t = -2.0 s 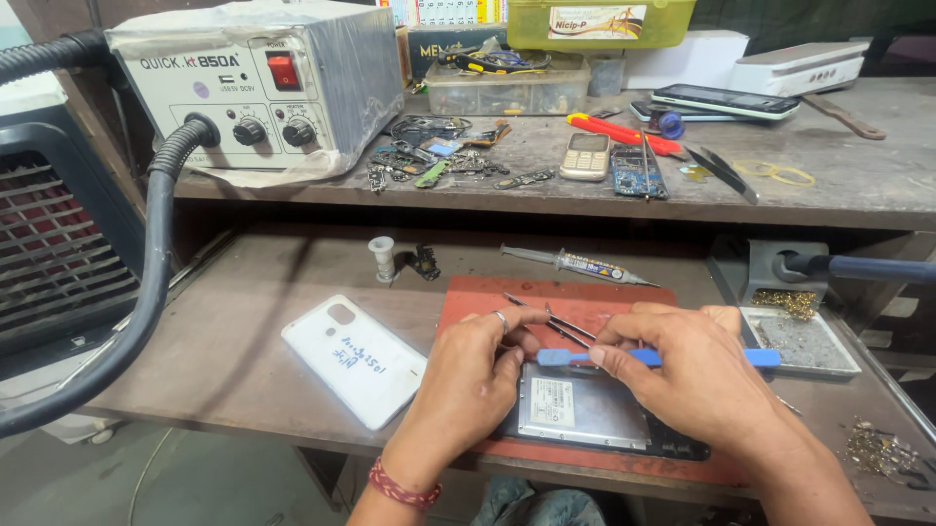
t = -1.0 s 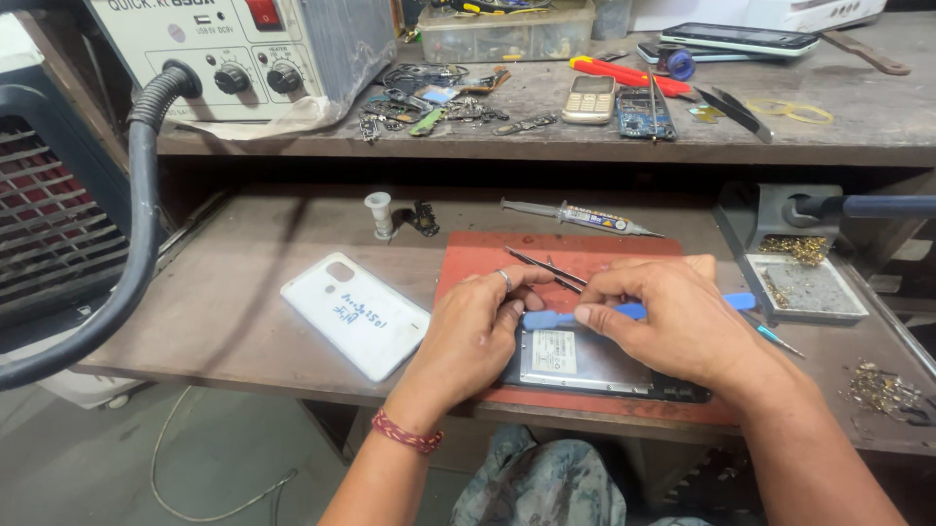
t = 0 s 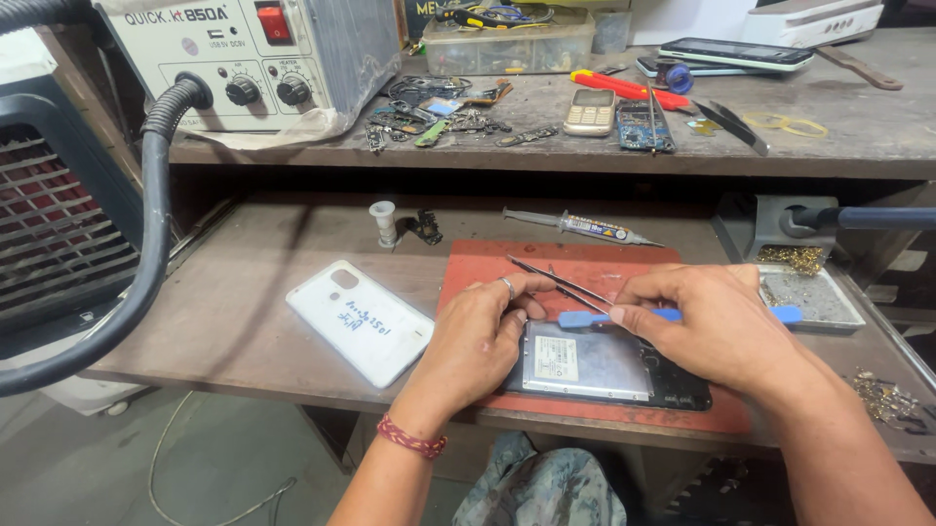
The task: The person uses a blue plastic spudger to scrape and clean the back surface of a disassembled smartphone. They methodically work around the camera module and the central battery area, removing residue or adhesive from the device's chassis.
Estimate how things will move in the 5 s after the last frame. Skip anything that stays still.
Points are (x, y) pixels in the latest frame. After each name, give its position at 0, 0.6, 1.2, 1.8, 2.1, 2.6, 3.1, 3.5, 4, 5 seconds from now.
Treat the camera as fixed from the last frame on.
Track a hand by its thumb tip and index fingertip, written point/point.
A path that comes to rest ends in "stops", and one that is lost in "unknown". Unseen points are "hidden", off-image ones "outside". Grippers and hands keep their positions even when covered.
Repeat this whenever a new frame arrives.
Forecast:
blue plastic spudger: (667, 316) (657, 316) (676, 336) (674, 341) (655, 349) (602, 353) (617, 354) (689, 367) (683, 362) (741, 365)
black disassembled smartphone: (595, 365) (596, 365) (597, 365) (593, 365) (588, 363) (550, 357) (556, 353) (593, 357) stops
left hand: (519, 314)/(547, 284) (517, 316)/(547, 282) (538, 330)/(548, 282) (544, 331)/(551, 317) (550, 335)/(553, 318) stops
right hand: (610, 318)/(617, 307) (607, 317)/(611, 314) (617, 343)/(624, 340) (611, 352)/(616, 342) (597, 370)/(595, 361) (559, 378)/(562, 361) (572, 379)/(572, 357) (646, 393)/(640, 378) (629, 390)/(633, 364) (678, 395)/(683, 376)

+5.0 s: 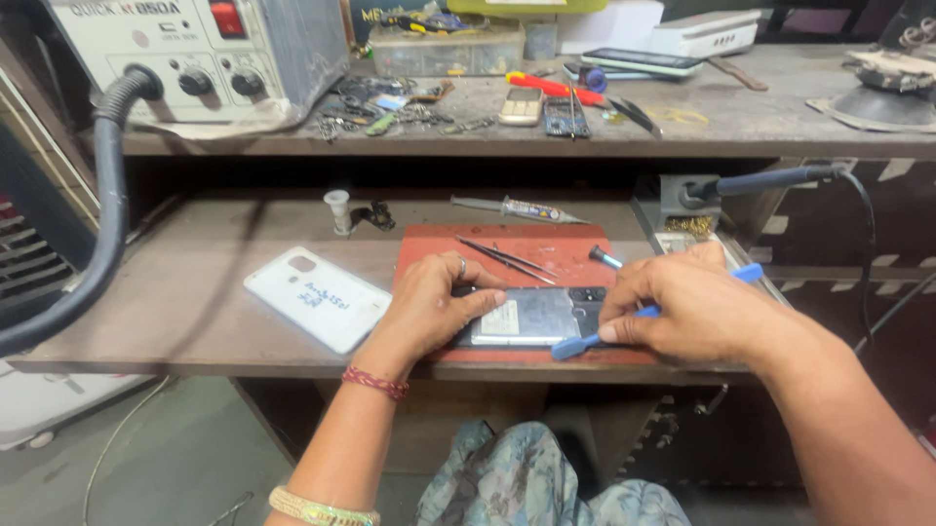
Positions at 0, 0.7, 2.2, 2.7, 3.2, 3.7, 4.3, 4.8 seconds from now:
blue plastic spudger: (651, 313) (527, 314) (687, 302) (682, 299) (681, 309) (688, 308) (669, 300) (669, 303)
black disassembled smartphone: (529, 317) (495, 327) (541, 316) stops
left hand: (498, 300)/(495, 287) (494, 306)/(499, 281) (564, 324)/(562, 301) stops
right hand: (603, 343)/(608, 329) (494, 342)/(485, 325) (639, 337)/(649, 324) (626, 324)/(629, 309) (625, 330)/(631, 316) (631, 322)/(637, 316) (613, 308)/(621, 301) (612, 308)/(621, 303)

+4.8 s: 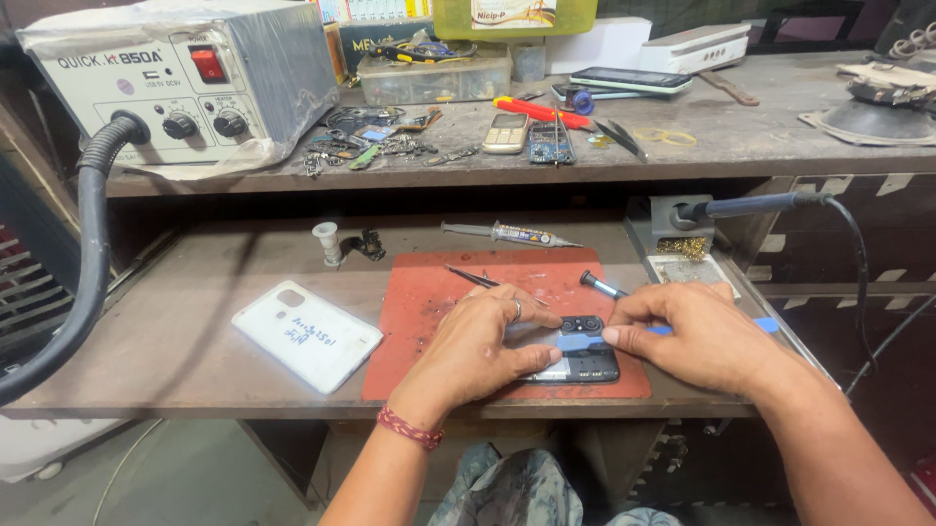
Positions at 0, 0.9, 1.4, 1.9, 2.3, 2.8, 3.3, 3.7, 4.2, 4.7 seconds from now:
blue plastic spudger: (661, 332) (696, 353) (686, 340) (685, 346) (689, 333) (684, 337) (680, 337) (681, 332) (701, 356) (707, 362)
left hand: (552, 361)/(551, 325) (586, 357)/(585, 321) (586, 359)/(591, 324) (584, 361)/(591, 325) (582, 359)/(583, 325) (572, 353)/(587, 322) stops
right hand: (603, 338)/(613, 332) (633, 346)/(630, 323) (636, 336)/(636, 325) (634, 345)/(634, 339) (635, 329)/(636, 323) (631, 336)/(635, 335) (632, 336)/(634, 335) (628, 329)/(636, 328) (642, 355)/(651, 354) (646, 361)/(659, 362)

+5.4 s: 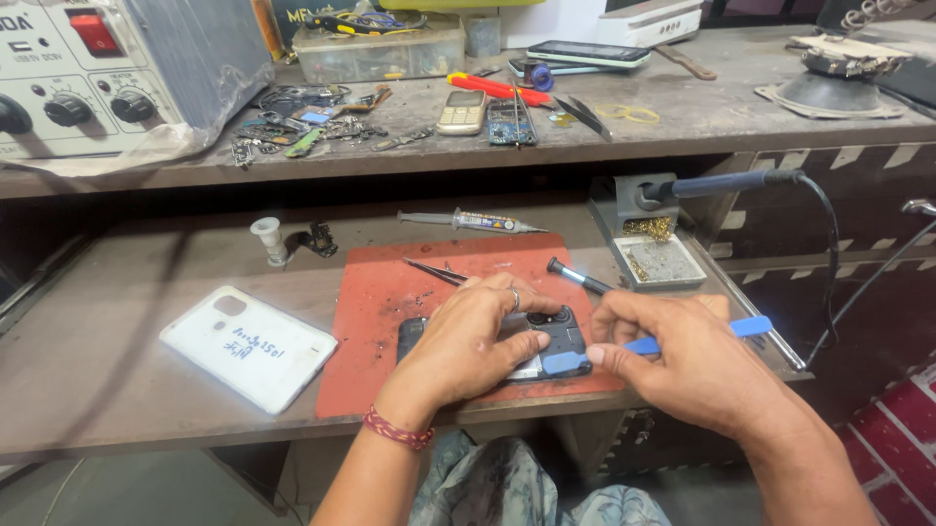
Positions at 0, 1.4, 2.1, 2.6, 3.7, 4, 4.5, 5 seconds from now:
blue plastic spudger: (648, 346) (644, 340) (628, 344) (673, 326) (659, 332) (654, 328) (654, 318) (648, 285)
left hand: (542, 347)/(553, 310) (541, 348)/(554, 311) (540, 348)/(552, 311) (542, 346)/(555, 309) (541, 348)/(553, 309) (541, 348)/(551, 311) (542, 345)/(554, 306) (525, 325)/(551, 304)
right hand: (591, 359)/(601, 335) (586, 355)/(596, 334) (570, 363)/(579, 345) (615, 341)/(628, 341) (597, 342)/(609, 336) (592, 340)/(600, 335) (591, 325)/(603, 322) (590, 290)/(607, 293)

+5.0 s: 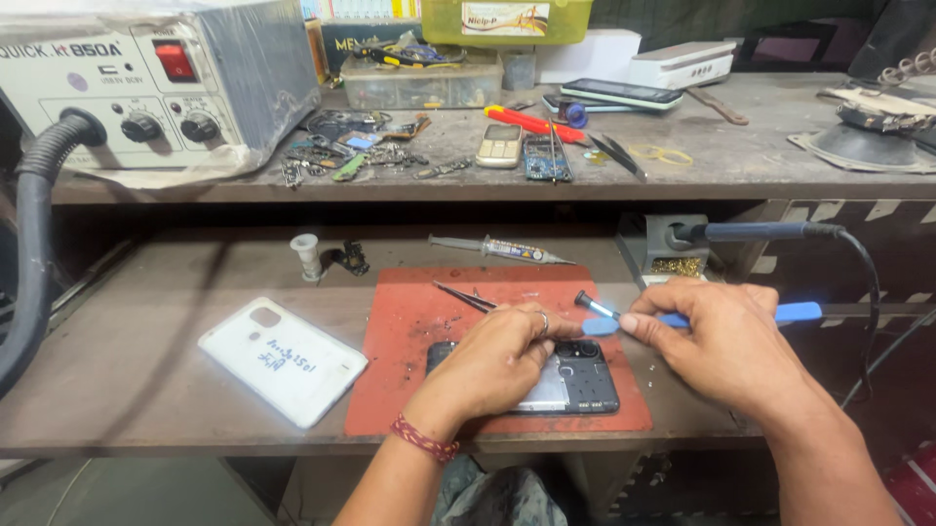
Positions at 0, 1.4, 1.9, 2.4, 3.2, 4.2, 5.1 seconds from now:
blue plastic spudger: (679, 320) (671, 335) (660, 330) (666, 328) (692, 328) (629, 326) (630, 330)
left hand: (552, 351)/(578, 332) (524, 351)/(564, 295) (525, 350)/(566, 302) (525, 353)/(566, 306) (529, 354)/(569, 321) (537, 355)/(568, 299) (531, 350)/(573, 312)
right hand: (619, 321)/(636, 325) (608, 347)/(624, 343) (600, 342)/(615, 337) (618, 336)/(636, 341) (641, 330)/(657, 333) (575, 328)/(593, 319) (578, 335)/(588, 321)

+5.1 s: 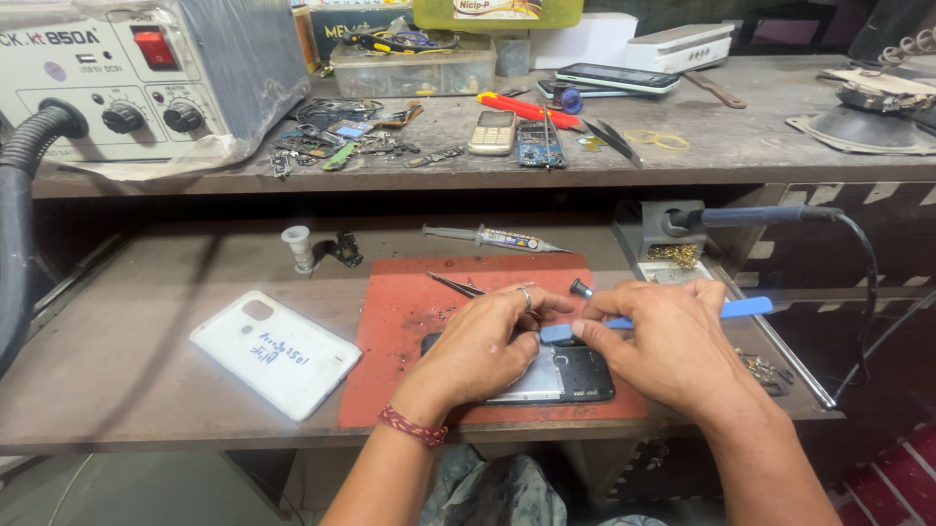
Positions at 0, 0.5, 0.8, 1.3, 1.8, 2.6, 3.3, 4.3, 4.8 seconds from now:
blue plastic spudger: (626, 323) (622, 319) (620, 318) (623, 325) (616, 321) (626, 328) (639, 324) (630, 319) (655, 318)
left hand: (527, 344)/(568, 306) (513, 336)/(563, 313) (515, 330)/(559, 311) (512, 331)/(558, 314) (513, 335)/(555, 318) (513, 334)/(558, 317) (525, 345)/(556, 319) stops
right hand: (574, 329)/(584, 314) (572, 325)/(587, 316) (568, 323)/(585, 314) (575, 339)/(586, 329) (568, 330)/(584, 315) (569, 339)/(579, 328) (580, 329)/(600, 324) (578, 322)/(594, 310) (605, 317)/(619, 318)

